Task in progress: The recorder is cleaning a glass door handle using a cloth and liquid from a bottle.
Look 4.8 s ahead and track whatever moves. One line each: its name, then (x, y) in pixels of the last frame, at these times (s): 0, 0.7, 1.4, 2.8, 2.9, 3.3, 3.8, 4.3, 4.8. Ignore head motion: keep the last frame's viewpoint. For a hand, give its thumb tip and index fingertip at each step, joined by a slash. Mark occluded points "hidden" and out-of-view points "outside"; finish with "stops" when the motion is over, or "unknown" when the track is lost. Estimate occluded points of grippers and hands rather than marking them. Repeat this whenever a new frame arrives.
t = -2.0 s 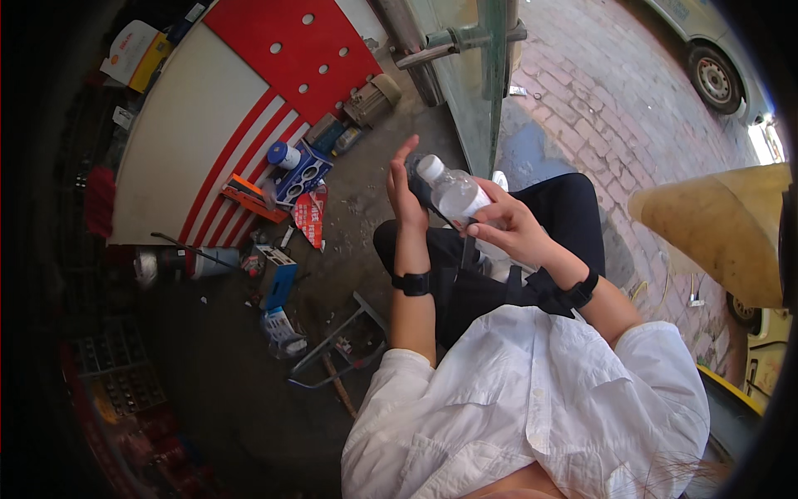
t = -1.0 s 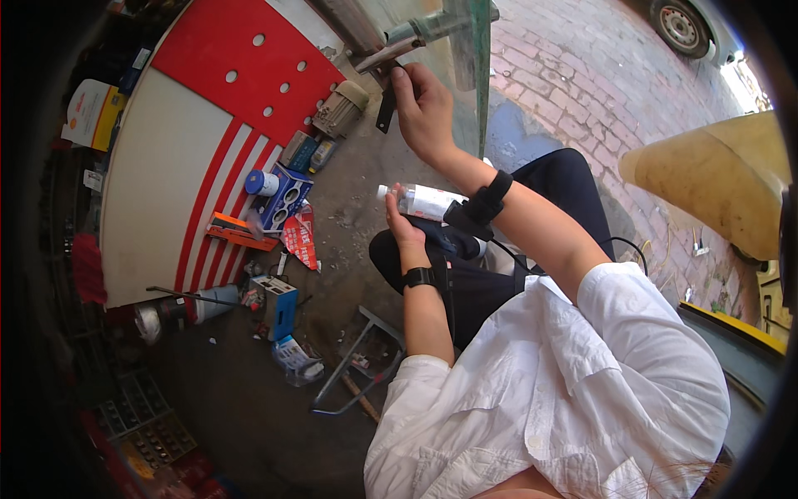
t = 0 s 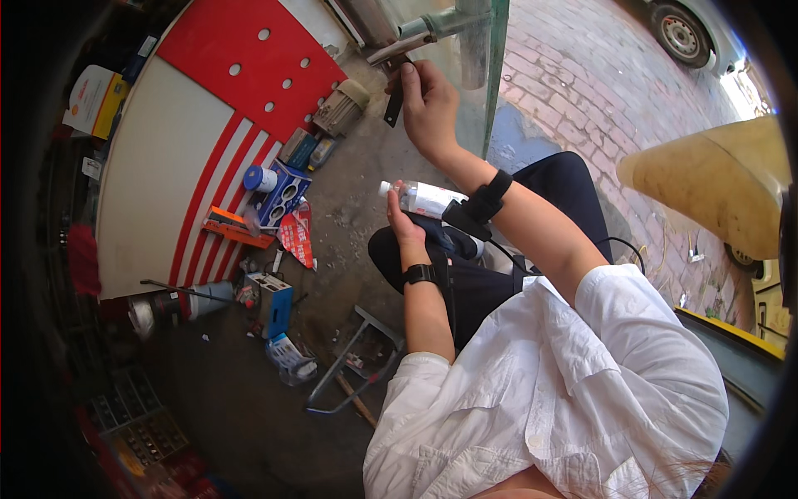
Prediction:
clear plastic bottle with white cap: (428, 200) (429, 200) (428, 199) (431, 199) (432, 199) (429, 197) (467, 204) (514, 199) (542, 192)
flat black scraper blade: (397, 95) (394, 97) (385, 97) (383, 100) (386, 101) (442, 224) (480, 251) (517, 253) (545, 234)
dark grey cloth: (430, 230) (431, 230) (430, 229) (430, 229) (431, 228) (425, 226) (441, 160) (403, 109) (431, 134)
left hand: (386, 191)/(398, 180) (390, 190)/(400, 179) (389, 190)/(399, 179) (388, 190)/(399, 179) (388, 189)/(400, 178) (401, 184)/(406, 172) (439, 160)/(449, 126) (419, 132)/(433, 110) (419, 97)/(433, 82)
right hand: (405, 66)/(398, 77) (398, 71)/(402, 76) (393, 71)/(399, 76) (388, 72)/(396, 81) (390, 74)/(397, 81) (434, 203)/(435, 199) (480, 241)/(474, 236) (525, 238)/(517, 231) (549, 227)/(545, 225)

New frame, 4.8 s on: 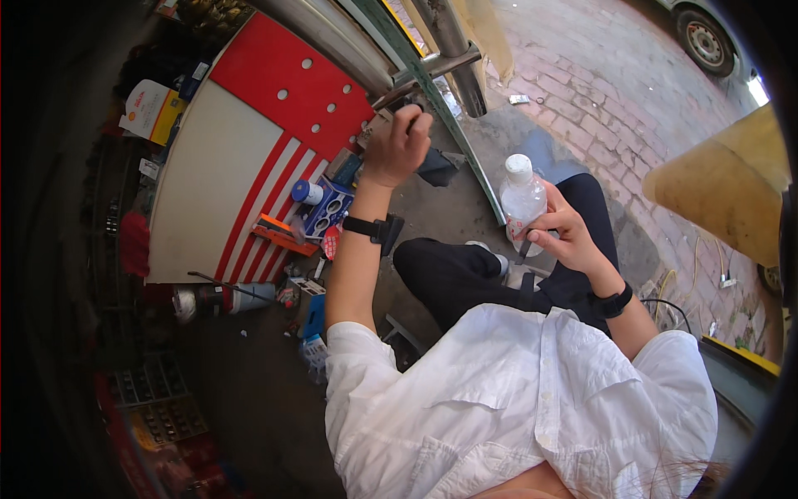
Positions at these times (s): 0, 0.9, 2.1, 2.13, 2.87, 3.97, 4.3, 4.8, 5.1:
clear plastic bottle with white cap: (524, 207) (548, 191) (560, 194) (558, 194) (535, 204) (548, 207) stops
flat black scraper blade: (526, 245) (546, 230) (555, 234) (553, 234) (533, 244) (543, 247) stops
dark grey cloth: (431, 160) (414, 122) (410, 119) (407, 120) (412, 126) (416, 135) (418, 123) (427, 117) (405, 133)
left hand: (423, 129)/(429, 116) (417, 113)/(379, 107) (386, 85)/(372, 77) (383, 81)/(368, 74) (391, 79)/(377, 79) (364, 92)/(364, 84) (379, 88)/(371, 80) (388, 81)/(369, 82) (363, 92)/(368, 88)
right hand: (530, 239)/(526, 237) (551, 226)/(546, 222) (564, 222)/(560, 220) (562, 222)/(558, 221) (539, 234)/(536, 231) (552, 233)/(547, 230) (547, 235)/(543, 232) stops

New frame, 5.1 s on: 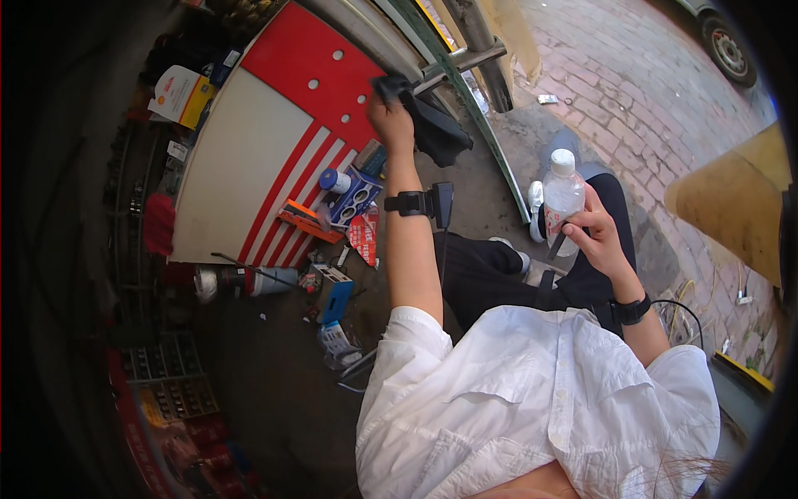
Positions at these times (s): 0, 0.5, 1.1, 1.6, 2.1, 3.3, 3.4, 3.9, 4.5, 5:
clear plastic bottle with white cap: (564, 203) (558, 206) (547, 209) (548, 212) (547, 214) (561, 218) (559, 213) (542, 208) (556, 206) (546, 218)
flat black scraper blade: (557, 243) (553, 249) (546, 249) (545, 251) (544, 254) (560, 259) (558, 256) (541, 246) (548, 245) (538, 247)
dark grey cloth: (431, 125) (432, 120) (404, 88) (456, 107) (418, 113) (429, 148) (455, 166) (513, 203) (531, 203) (516, 199)
left hand: (391, 84)/(396, 81) (392, 91)/(403, 79) (391, 80)/(400, 71) (437, 79)/(393, 74) (394, 68)/(387, 56) (418, 148)/(415, 140) (444, 166)/(436, 153) (545, 220)/(529, 201) (552, 221)/(550, 217) (534, 221)/(533, 216)
right hand: (564, 231)/(560, 229) (561, 236)/(557, 233) (549, 239)/(547, 237) (550, 240)/(548, 237) (550, 241)/(547, 240) (565, 244)/(560, 242) (563, 241)/(558, 238) (545, 228)/(539, 222) (554, 228)/(550, 221) (554, 256)/(545, 249)

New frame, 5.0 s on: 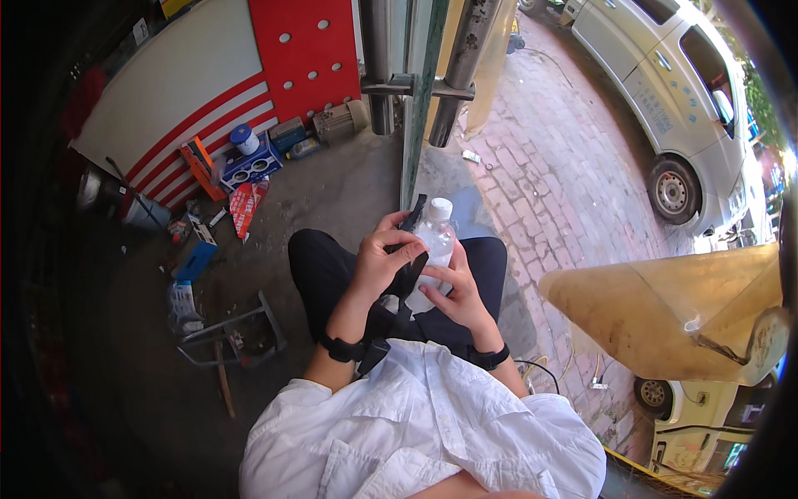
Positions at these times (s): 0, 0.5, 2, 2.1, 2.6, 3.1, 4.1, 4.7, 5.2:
clear plastic bottle with white cap: (431, 249) (428, 283) (566, 272) (540, 277) (651, 203) (651, 170) (660, 71) outside hidden
dark grey cloth: (411, 222) (448, 238) (387, 252) (383, 259) (381, 265) stops
left hand: (420, 247)/(420, 243) (438, 281)/(438, 271) (372, 226)/(377, 227) (374, 233)/(378, 234) (374, 238)/(379, 239) stops
right hand: (426, 287)/(420, 276) (443, 310)/(437, 312) (590, 290)/(577, 277) (569, 284)/(554, 277) (651, 226)/(645, 213) (664, 221)/(654, 197) (659, 78)/(680, 74) unknown

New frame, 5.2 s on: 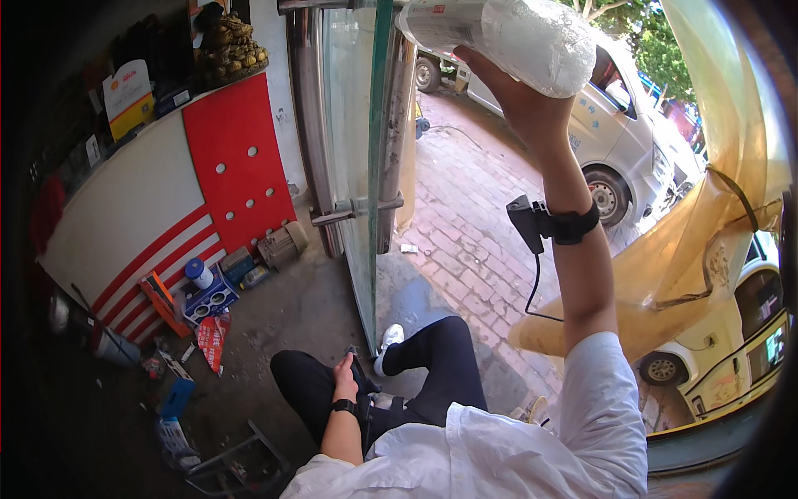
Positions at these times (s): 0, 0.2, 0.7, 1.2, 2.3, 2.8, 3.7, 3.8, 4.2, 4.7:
clear plastic bottle with white cap: (496, 35) (502, 55) (495, 72) (508, 67) (476, 109) (455, 177) (436, 207) (430, 228) (450, 173) (436, 227)
right hand: (482, 76)/(484, 22) (466, 81)/(497, 41) (467, 102)/(488, 65) (475, 90)/(504, 60) (449, 127)/(477, 95) (435, 187)/(456, 145) (435, 211)/(439, 179) (432, 230)/(431, 201) (440, 185)/(448, 146) (433, 224)/(441, 197)

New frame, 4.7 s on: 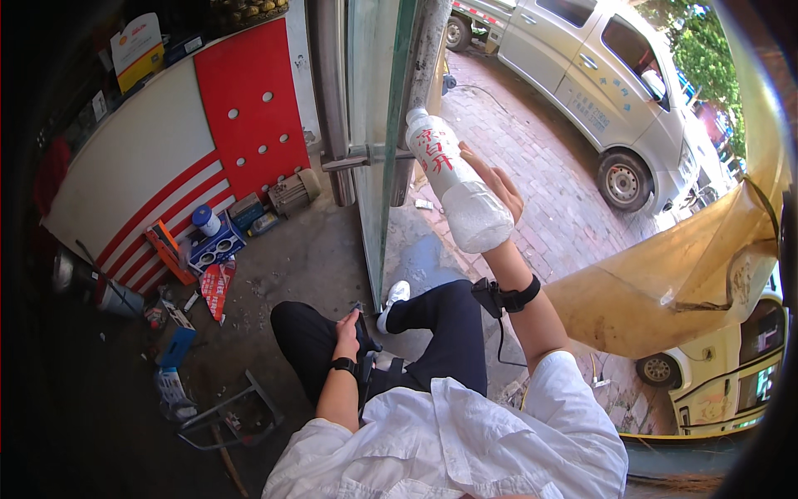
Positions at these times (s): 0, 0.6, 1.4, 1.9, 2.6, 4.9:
clear plastic bottle with white cap: (456, 180) (448, 196) (469, 215) (401, 310) (399, 300) (356, 308)
dark grey cloth: (364, 332) (364, 334) (364, 335) (377, 291) hidden hidden
left hand: (356, 309)/(359, 310) (356, 309)/(359, 311) (358, 308)/(361, 310) (383, 304)/(381, 298) (397, 312)/(386, 289) (354, 309)/(347, 297)
right hand: (453, 177)/(465, 147) (445, 197)/(456, 169) (495, 231)/(474, 228) (428, 308)/(398, 314) (422, 302)/(400, 306) (427, 81)/(438, 79)

